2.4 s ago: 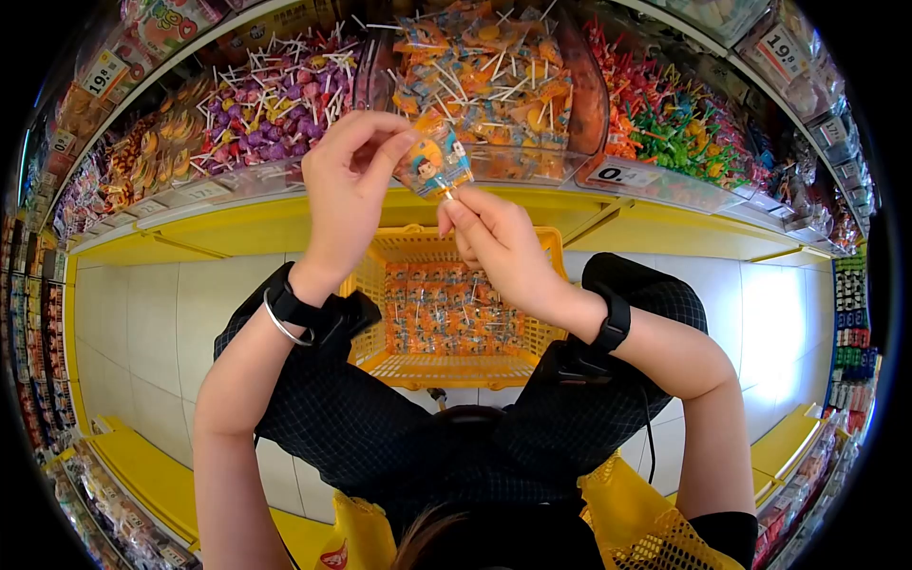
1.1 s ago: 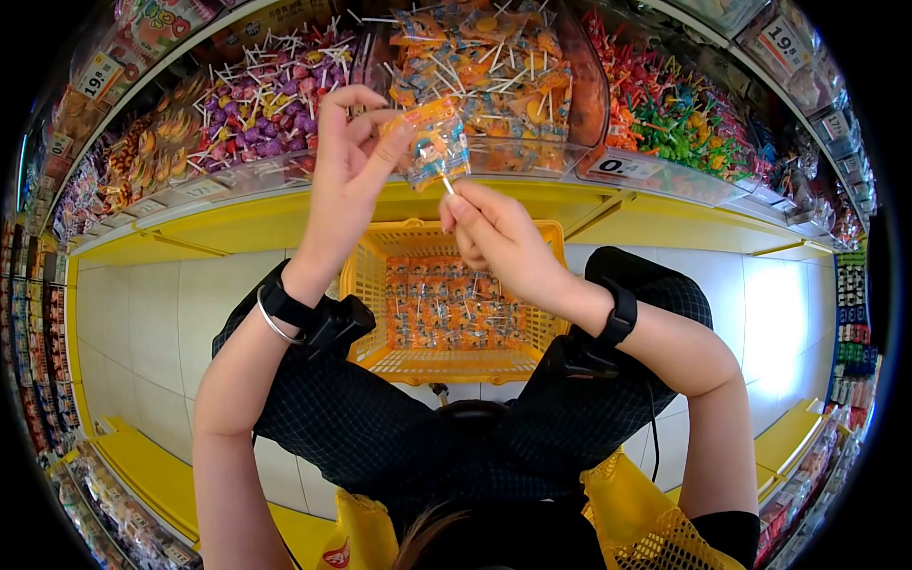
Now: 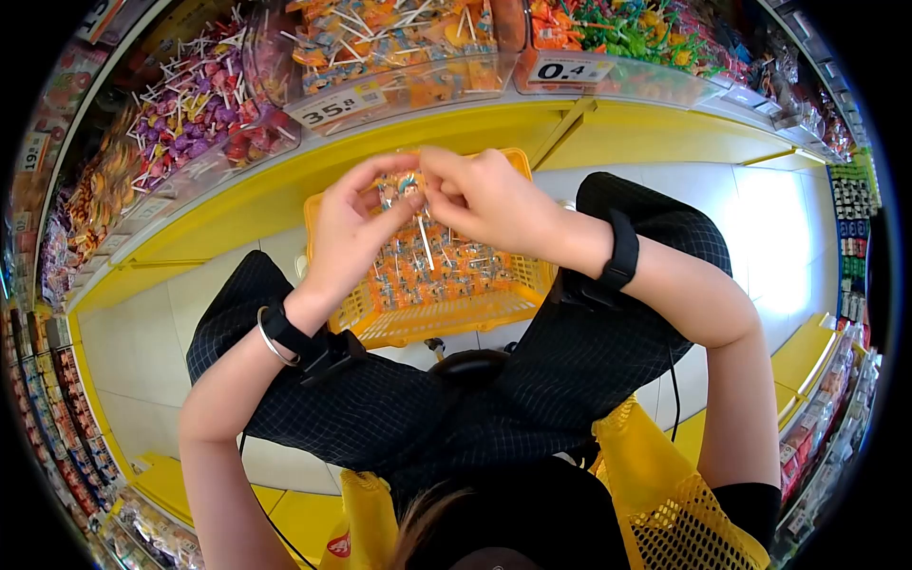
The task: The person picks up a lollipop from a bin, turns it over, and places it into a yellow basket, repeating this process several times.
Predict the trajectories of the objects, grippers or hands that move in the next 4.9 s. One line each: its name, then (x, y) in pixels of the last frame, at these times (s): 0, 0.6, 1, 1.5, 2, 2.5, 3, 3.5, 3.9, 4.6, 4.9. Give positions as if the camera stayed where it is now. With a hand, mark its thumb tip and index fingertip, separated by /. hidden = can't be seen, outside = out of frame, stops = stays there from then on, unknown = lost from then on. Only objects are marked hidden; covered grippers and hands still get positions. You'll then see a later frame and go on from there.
orange lollipop in cartoon wrapper: (409, 194) (441, 230) (448, 231) (444, 228) hidden hidden hidden hidden hidden hidden hidden
left hand: (420, 200)/(416, 164) (443, 234)/(445, 226) (447, 228)/(449, 222) (453, 227)/(449, 222) (457, 254)/(432, 219) unknown
right hand: (436, 202)/(435, 188) (546, 145)/(559, 144) (575, 140)/(580, 131) (576, 138)/(576, 126) (563, 133)/(566, 133) (558, 144)/(558, 143) (558, 144)/(557, 140) (564, 136)/(561, 134) (536, 118)/(546, 118) (423, 9)/(430, 3) (428, 16)/outside

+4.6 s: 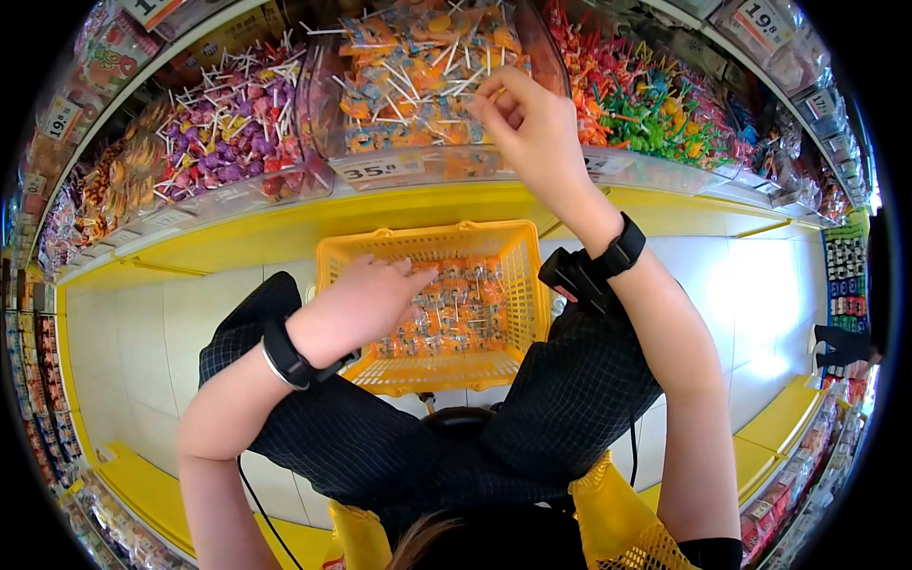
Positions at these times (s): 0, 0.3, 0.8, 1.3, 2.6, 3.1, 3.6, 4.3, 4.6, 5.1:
orange lollipop in cartoon wrapper: hidden hidden (448, 60) (394, 178) (432, 261) (440, 274) (423, 260) (428, 275) (426, 287) (425, 265)
left hand: (418, 311)/(439, 271) (406, 321)/(424, 282) (401, 299)/(425, 264) (396, 199)/(415, 186) (400, 250)/(424, 248) (416, 257)/(420, 243) (397, 233)/(404, 227) (409, 243)/(414, 244) (412, 261)/(415, 262) (423, 242)/(423, 237)
right hand: (485, 101)/(492, 95) (482, 101)/(473, 78) (464, 45)/(458, 41) (465, 154)/(452, 165) (474, 298)/(475, 316) (455, 303)/(458, 331) (434, 295)/(426, 324) (444, 308)/(459, 332) (448, 317)/(464, 342) (445, 306)/(453, 333)

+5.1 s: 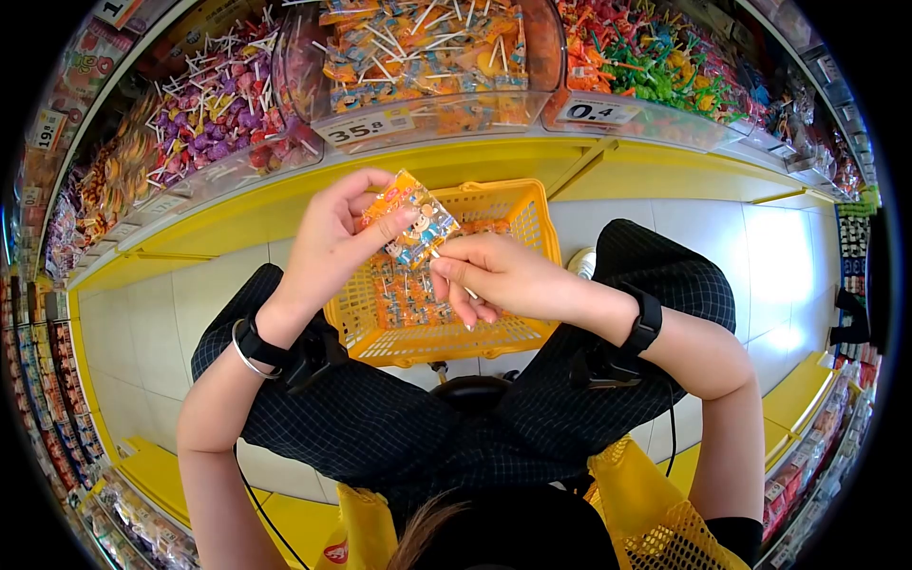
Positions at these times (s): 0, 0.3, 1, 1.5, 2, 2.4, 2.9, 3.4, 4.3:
orange lollipop in cartoon wrapper: (410, 221) (417, 233) (463, 252) (507, 243) (473, 262) (479, 251) (482, 254) hidden hidden
left hand: (404, 195)/(406, 190) (424, 224)/(422, 205) (451, 248)/(429, 227) (486, 242)/(488, 233) (476, 269)/(473, 269) (485, 254)/(477, 250) (487, 261)/(486, 257) (473, 259)/(475, 251) (434, 354)/(454, 348)
right hand: (435, 265)/(446, 295) (442, 238)/(434, 246) (471, 241)/(477, 236) (540, 208)/(535, 205) (589, 251)/(590, 242) (606, 255)/(602, 243) (587, 271)/(590, 252) (570, 256)/(585, 245) (462, 55)/(484, 18)

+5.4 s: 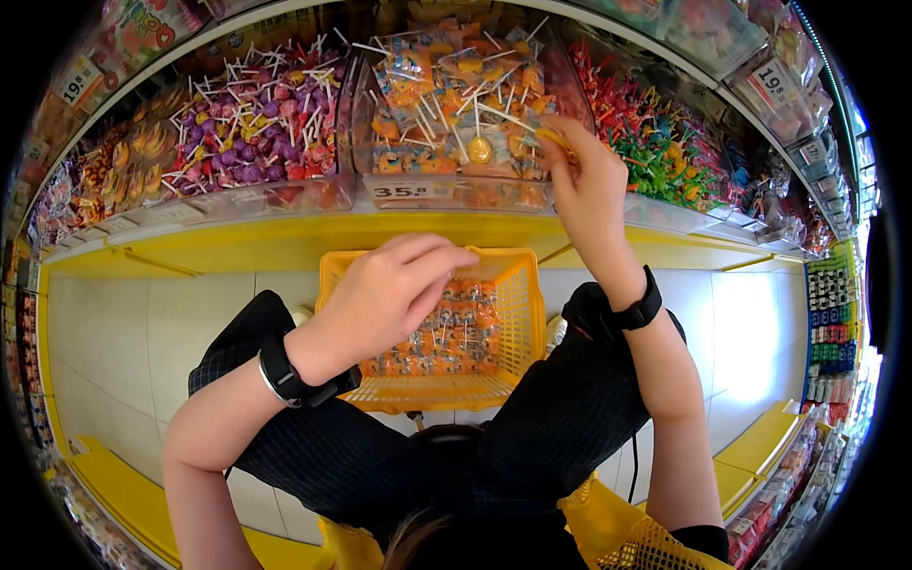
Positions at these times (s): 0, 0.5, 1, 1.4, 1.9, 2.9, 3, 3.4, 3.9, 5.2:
orange lollipop in cartoon wrapper: (547, 137) (494, 285) (490, 258) (498, 253) (489, 245) (478, 254) (475, 249) (482, 262) (486, 282) (486, 273)
left hand: (443, 273)/(470, 255) (476, 288)/(485, 263) (467, 248)/(464, 241) (474, 251)/(471, 243) (463, 251)/(469, 232) (471, 274)/(474, 261) (458, 262)/(463, 252) (465, 255)/(470, 231) (459, 266)/(465, 260) (458, 267)/(460, 260)
right hand: (545, 152)/(545, 128) (499, 277)/(496, 264) (507, 236)/(500, 240) (497, 260)/(492, 229) (503, 266)/(480, 248) (492, 282)/(488, 282) (489, 276)/(488, 269) (489, 259)/(490, 255) (482, 275)/(486, 266) (485, 277)/(491, 261)

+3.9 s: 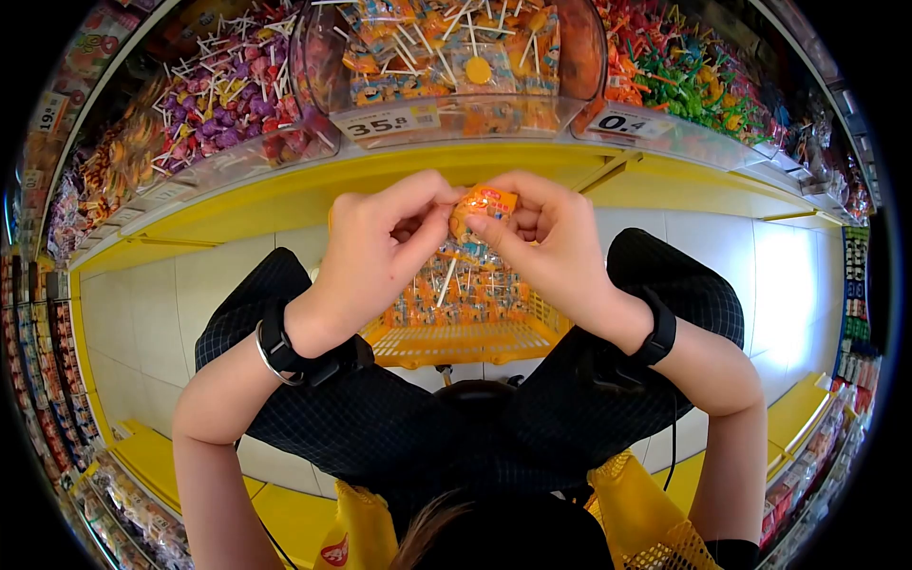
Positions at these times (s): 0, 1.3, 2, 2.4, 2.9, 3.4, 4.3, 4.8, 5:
orange lollipop in cartoon wrapper: (476, 222) (477, 210) (465, 239) (461, 227) (472, 217) (492, 184) (489, 177) (498, 177) (487, 167)
left hand: (439, 204)/(447, 196) (440, 206)/(441, 196) (437, 216)/(429, 200) (420, 208)/(424, 197) (414, 173)/(421, 168) (459, 245)/(473, 263) (474, 242)/(479, 262) (459, 248)/(459, 273) (454, 240)/(461, 257)
right hand: (470, 214)/(478, 202) (476, 216)/(483, 195) (469, 230)/(482, 222) (462, 218)/(487, 213) (482, 206)/(506, 201) (501, 174)/(509, 166) (475, 147)/(476, 148) (489, 141)/(487, 146) (491, 133)/(485, 135)

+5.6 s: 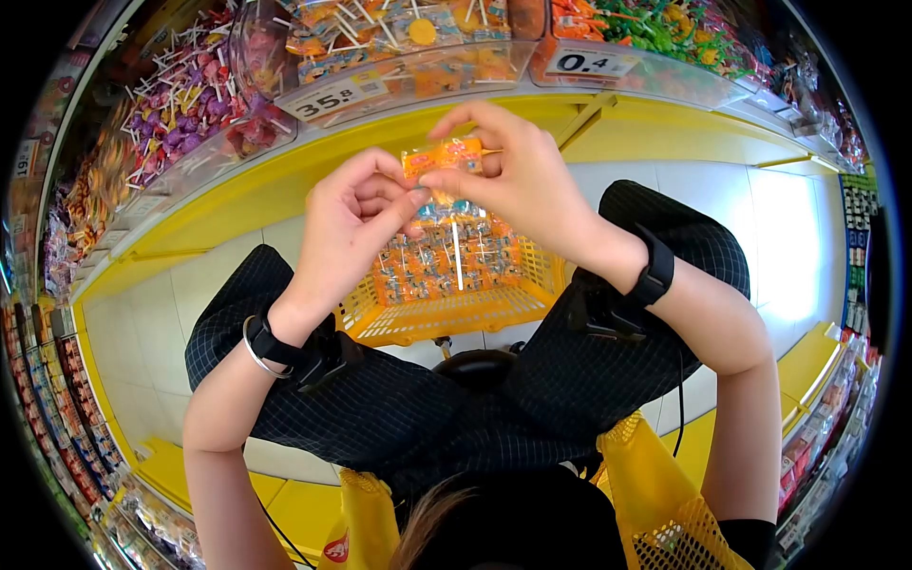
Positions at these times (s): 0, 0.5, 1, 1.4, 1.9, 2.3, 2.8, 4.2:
orange lollipop in cartoon wrapper: (443, 182) (476, 202) (476, 229) (494, 221) (493, 216) hidden hidden hidden
left hand: (418, 196)/(408, 182) (459, 213)/(455, 192) (485, 231)/(484, 224) (495, 222)/(493, 214) (508, 221)/(507, 205) (506, 240)/(511, 214) (497, 246)/(513, 224) (322, 195)/(304, 137)
right hand: (438, 173)/(444, 148) (487, 170)/(477, 164) (584, 187)/(584, 161) (611, 153)/(606, 129) (608, 155)/(606, 135) (602, 153)/(601, 135) (498, 101)/(505, 91) (341, 133)/(329, 125)

